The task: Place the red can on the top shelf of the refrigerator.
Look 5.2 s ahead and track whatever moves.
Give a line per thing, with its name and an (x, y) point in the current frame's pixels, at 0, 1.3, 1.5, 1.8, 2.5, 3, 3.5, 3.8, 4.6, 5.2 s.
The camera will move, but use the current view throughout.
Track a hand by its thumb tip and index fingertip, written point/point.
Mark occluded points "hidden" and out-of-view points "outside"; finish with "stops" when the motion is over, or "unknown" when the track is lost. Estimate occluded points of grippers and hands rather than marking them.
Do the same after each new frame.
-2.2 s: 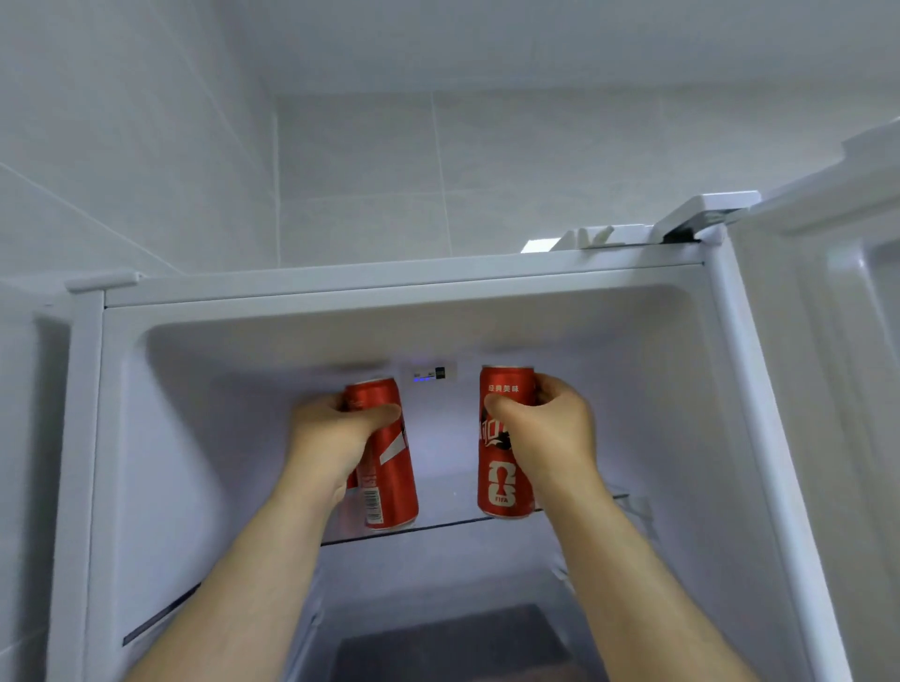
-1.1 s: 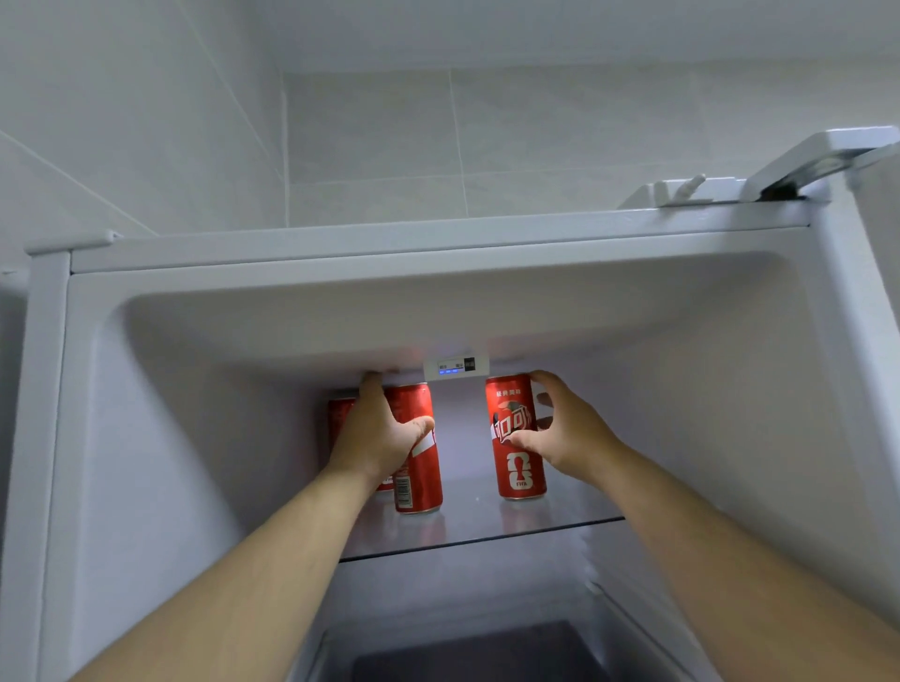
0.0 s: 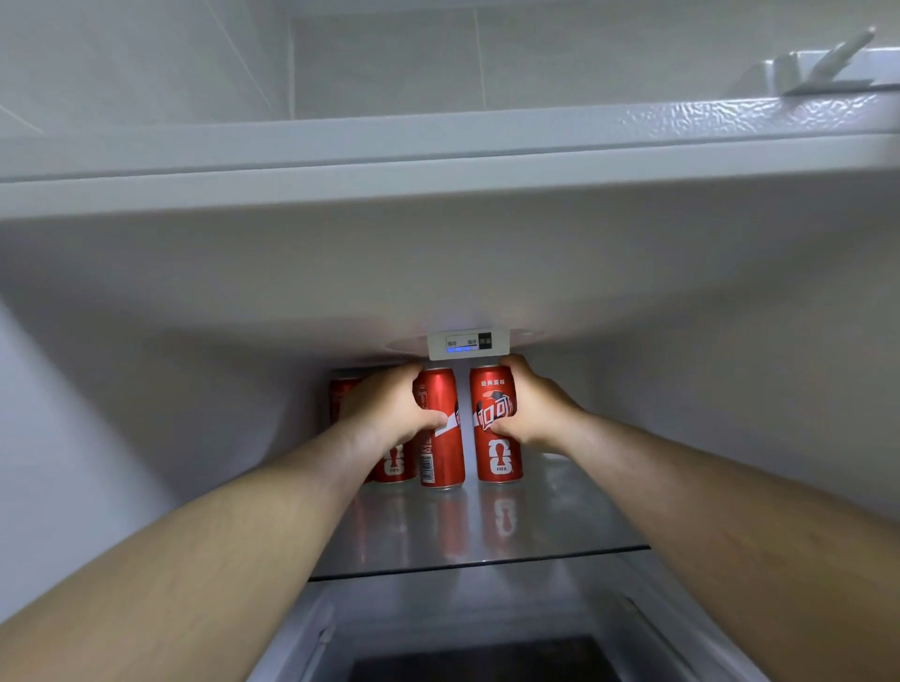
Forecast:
red cola can: (495, 423) (475, 421) (475, 421) (476, 422) (479, 421) (475, 421) (475, 421) (475, 421) (475, 421) hidden
left hand: (453, 417)/(432, 371) (445, 418)/(431, 366) (445, 420)/(429, 365) (441, 418)/(428, 361) (409, 456)/(387, 458) (379, 496)/(354, 505) outside/(399, 650) unknown
right hand: (487, 428)/(495, 362) (472, 431)/(467, 356) (472, 430)/(470, 355) (475, 432)/(472, 357) (478, 397)/(480, 365) (498, 477)/(502, 480) outside/(659, 651) unknown

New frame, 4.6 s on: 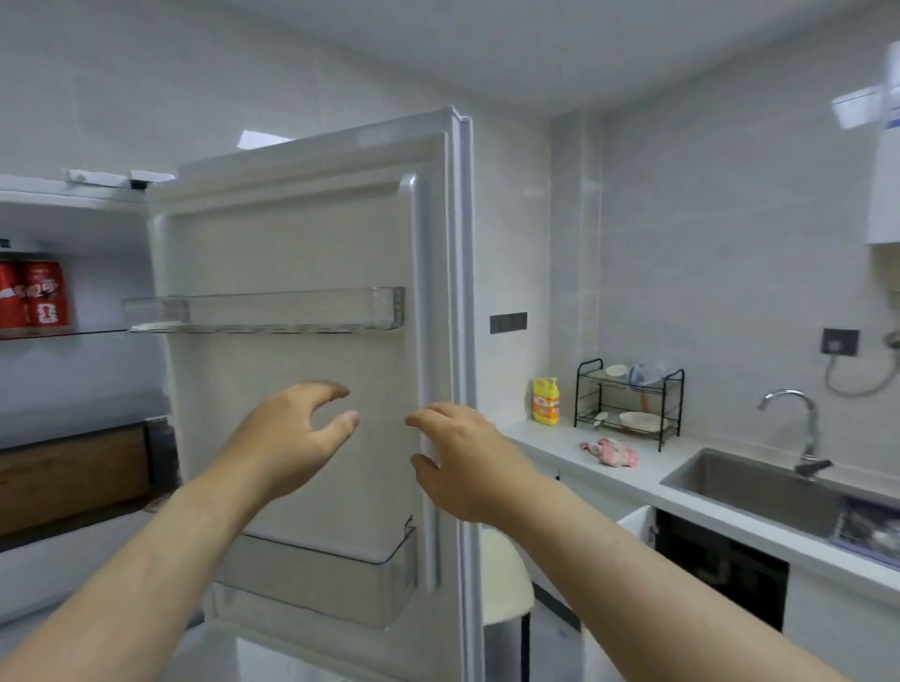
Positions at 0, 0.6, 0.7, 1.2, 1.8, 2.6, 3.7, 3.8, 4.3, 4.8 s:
left hand: (358, 409)/(349, 384) (720, 490)/(709, 449) (795, 526)/(783, 489) unknown
right hand: (415, 447)/(405, 408) (831, 525)/(824, 478) outside unknown

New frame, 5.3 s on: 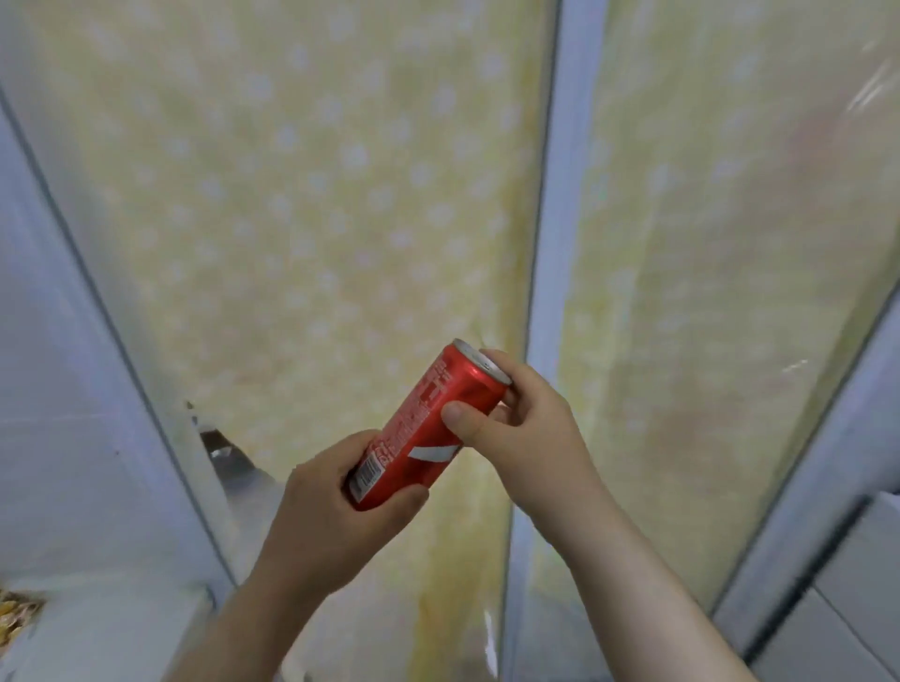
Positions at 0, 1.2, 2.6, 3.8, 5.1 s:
red cola can: (426, 426) outside outside hidden outside
left hand: (431, 498)/(426, 448) outside outside outside outside
right hand: (438, 414)/(451, 366) outside unknown

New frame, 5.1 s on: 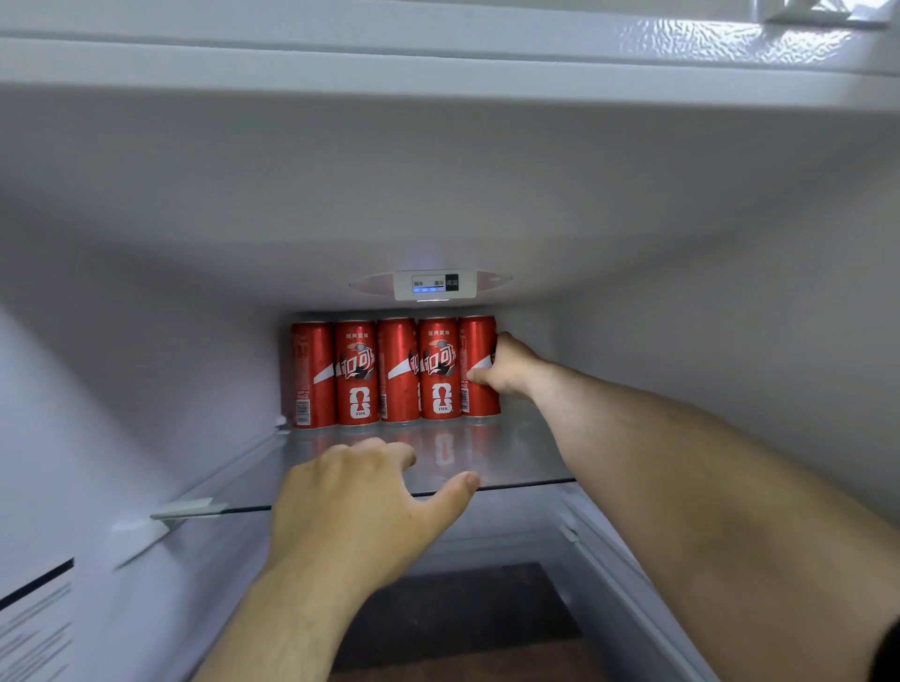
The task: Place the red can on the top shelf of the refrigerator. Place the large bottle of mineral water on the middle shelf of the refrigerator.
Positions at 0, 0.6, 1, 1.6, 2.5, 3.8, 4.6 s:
left hand: (478, 471)/(419, 451) (476, 469)/(415, 452) (459, 453)/(409, 461) outside/(679, 629) unknown
right hand: (460, 377)/(475, 351) (479, 362)/(489, 355) (578, 539)/(570, 474) unknown

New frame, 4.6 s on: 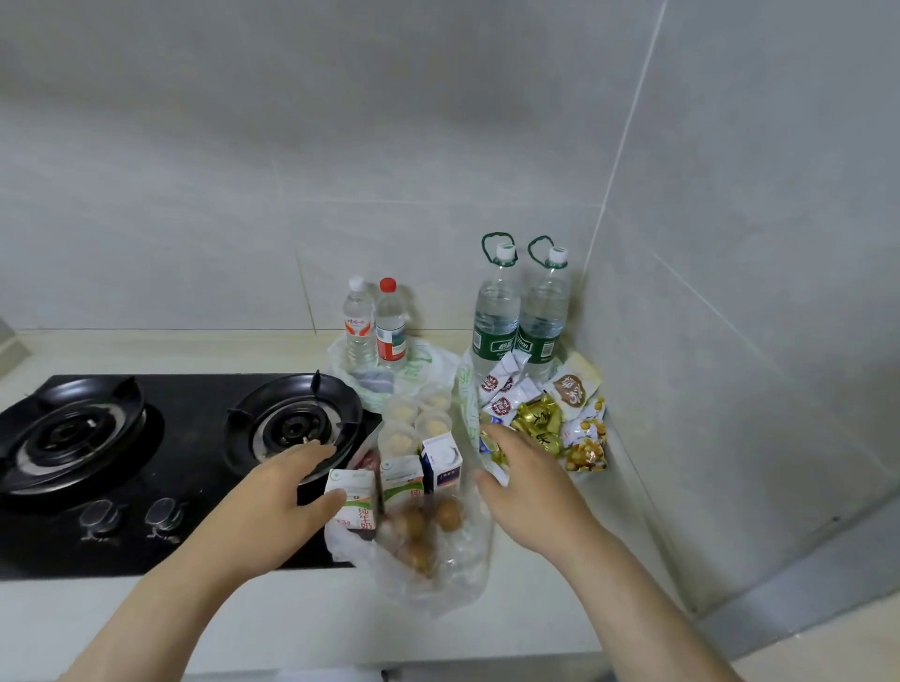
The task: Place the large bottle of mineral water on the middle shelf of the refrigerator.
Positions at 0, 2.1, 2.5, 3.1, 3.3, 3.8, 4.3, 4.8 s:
large water bottle with green handle: (496, 314) (493, 299) (500, 317) (520, 361) (573, 425) outside hidden hidden
large water bottle with green handle: (541, 316) (546, 313) (567, 259) (680, 470) (744, 575) hidden hidden hidden
left hand: (343, 489)/(333, 437) (508, 272)/(496, 266) unknown
right hand: (478, 464)/(481, 416) (546, 275)/(551, 271) (577, 200)/(587, 199) (717, 370)/(739, 379) (803, 475)/(828, 491) unknown

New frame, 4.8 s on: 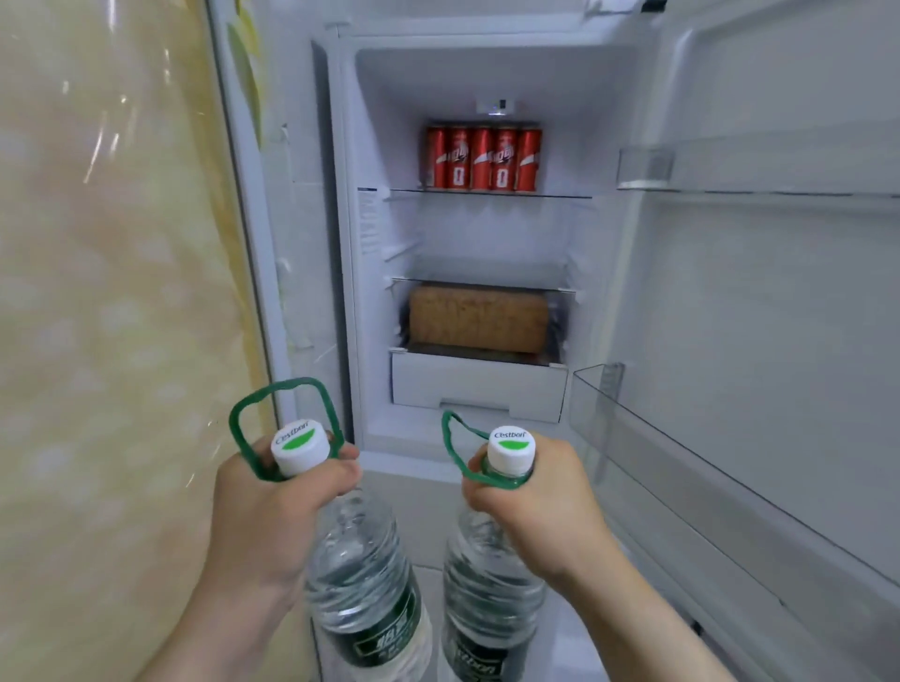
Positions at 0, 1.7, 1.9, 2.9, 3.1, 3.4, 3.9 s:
large water bottle with green handle: (359, 577) hidden (441, 197) (445, 237) (443, 239) (440, 240) (435, 238)
large water bottle with green handle: (492, 584) hidden (481, 209) (495, 255) (493, 249) (484, 251) (484, 253)

